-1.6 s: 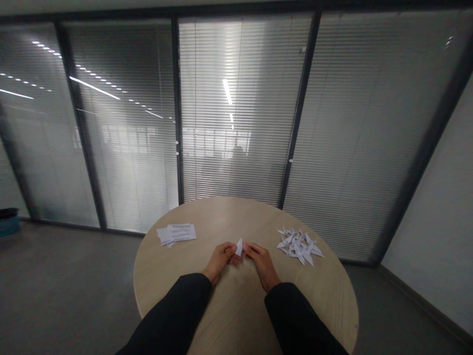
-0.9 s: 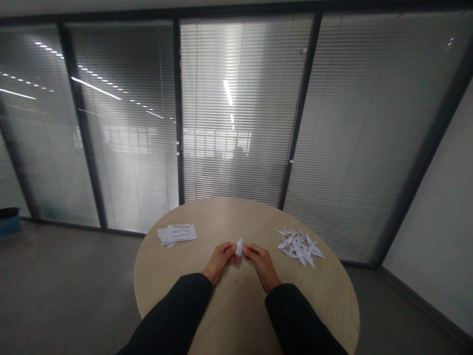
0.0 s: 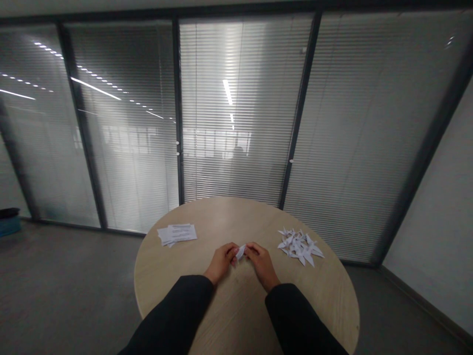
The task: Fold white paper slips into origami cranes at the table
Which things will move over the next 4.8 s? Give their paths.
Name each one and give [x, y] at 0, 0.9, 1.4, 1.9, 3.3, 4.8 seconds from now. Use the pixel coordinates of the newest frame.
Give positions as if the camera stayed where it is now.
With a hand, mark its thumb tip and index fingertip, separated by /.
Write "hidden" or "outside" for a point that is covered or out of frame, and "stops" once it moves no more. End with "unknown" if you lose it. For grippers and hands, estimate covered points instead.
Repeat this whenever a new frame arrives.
left hand: [240, 249]/[241, 255] [242, 249]/[238, 248] [242, 251]/[240, 249] [239, 250]/[242, 249] [236, 246]/[236, 242] [232, 241]/[233, 245]
right hand: [244, 247]/[243, 251] [244, 245]/[244, 247] [245, 245]/[245, 247] [246, 244]/[246, 246] [246, 245]/[245, 245] [237, 255]/[234, 261]

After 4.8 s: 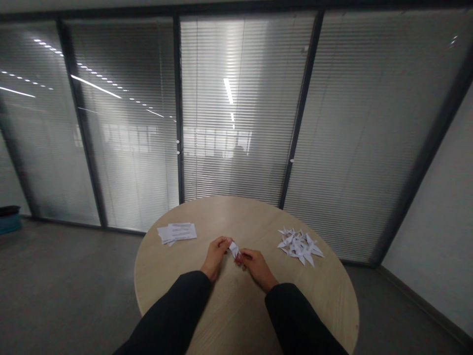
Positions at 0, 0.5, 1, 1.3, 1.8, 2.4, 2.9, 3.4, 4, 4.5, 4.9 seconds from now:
white origami paper crane: [234, 249] [233, 250] [232, 250] [232, 250] [231, 251] [231, 251] [231, 251] [231, 251] [240, 246] stops
left hand: [232, 240]/[233, 244] [231, 240]/[232, 244] [231, 241]/[231, 244] [231, 240]/[231, 241] [229, 242]/[228, 238] [231, 243]/[228, 239] [231, 244]/[229, 240] [231, 243]/[228, 240] [236, 244]/[235, 244] [239, 248]/[238, 250] [238, 248]/[239, 250]
right hand: [237, 254]/[235, 260] [236, 255]/[232, 262] [234, 257]/[230, 261] [234, 257]/[231, 261] [233, 258]/[230, 263] [233, 259]/[230, 263] [233, 259]/[230, 264] [233, 259]/[230, 263] [246, 245]/[245, 251] [249, 243]/[251, 252] [250, 243]/[252, 252]

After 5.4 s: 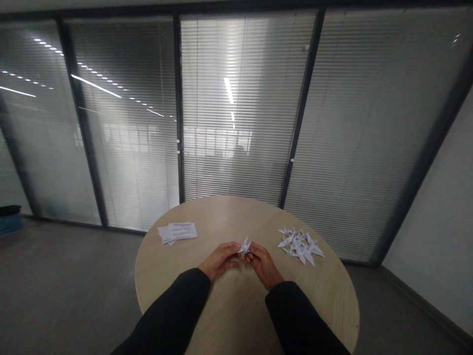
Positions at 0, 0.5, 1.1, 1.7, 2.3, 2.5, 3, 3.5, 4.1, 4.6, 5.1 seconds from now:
white origami paper crane: [245, 248] [243, 244] [244, 242] [241, 249] [237, 250] [237, 251] [237, 253] [237, 257] [237, 259] [236, 255] [236, 253]
left hand: [241, 247]/[242, 252] [239, 246]/[237, 250] [233, 240]/[232, 247] [230, 236]/[238, 236] [239, 246]/[239, 247] [238, 246]/[238, 248] [239, 247]/[239, 251] [242, 255]/[238, 259] [243, 256]/[237, 262] [241, 250]/[237, 257] [239, 245]/[237, 250]
right hand: [248, 245]/[248, 253] [250, 243]/[253, 252] [256, 240]/[258, 249] [251, 243]/[253, 252] [245, 244]/[242, 241] [243, 246]/[241, 242] [243, 247]/[242, 245] [242, 251]/[241, 250] [242, 252]/[238, 253] [243, 250]/[238, 248] [243, 248]/[237, 244]

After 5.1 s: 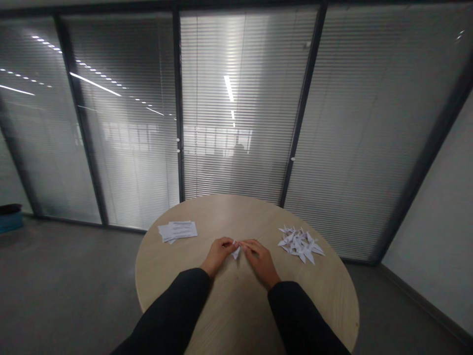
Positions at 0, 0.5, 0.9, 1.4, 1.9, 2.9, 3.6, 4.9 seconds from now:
white origami paper crane: [236, 251] [237, 256] [237, 257] [237, 258] [237, 258] [242, 255] [241, 251] [258, 243]
left hand: [240, 243]/[238, 249] [240, 245]/[239, 249] [240, 247]/[239, 250] [239, 247]/[240, 251] [239, 248]/[240, 252] [240, 246]/[241, 247] [248, 264]/[245, 252] [240, 259]/[235, 233]
right hand: [244, 246]/[238, 243] [243, 245]/[240, 246] [243, 246]/[240, 248] [244, 247]/[241, 249] [243, 247]/[239, 249] [248, 244]/[246, 248] [247, 243]/[246, 247] [264, 236]/[262, 238]

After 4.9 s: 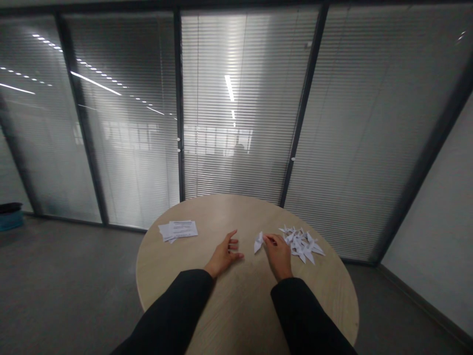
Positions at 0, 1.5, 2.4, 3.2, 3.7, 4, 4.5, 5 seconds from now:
white origami paper crane: [259, 243] [280, 247] stops
left hand: [242, 258]/[236, 232] [233, 247]/[228, 231] unknown
right hand: [265, 236]/[263, 238] [248, 243]/[248, 230] unknown

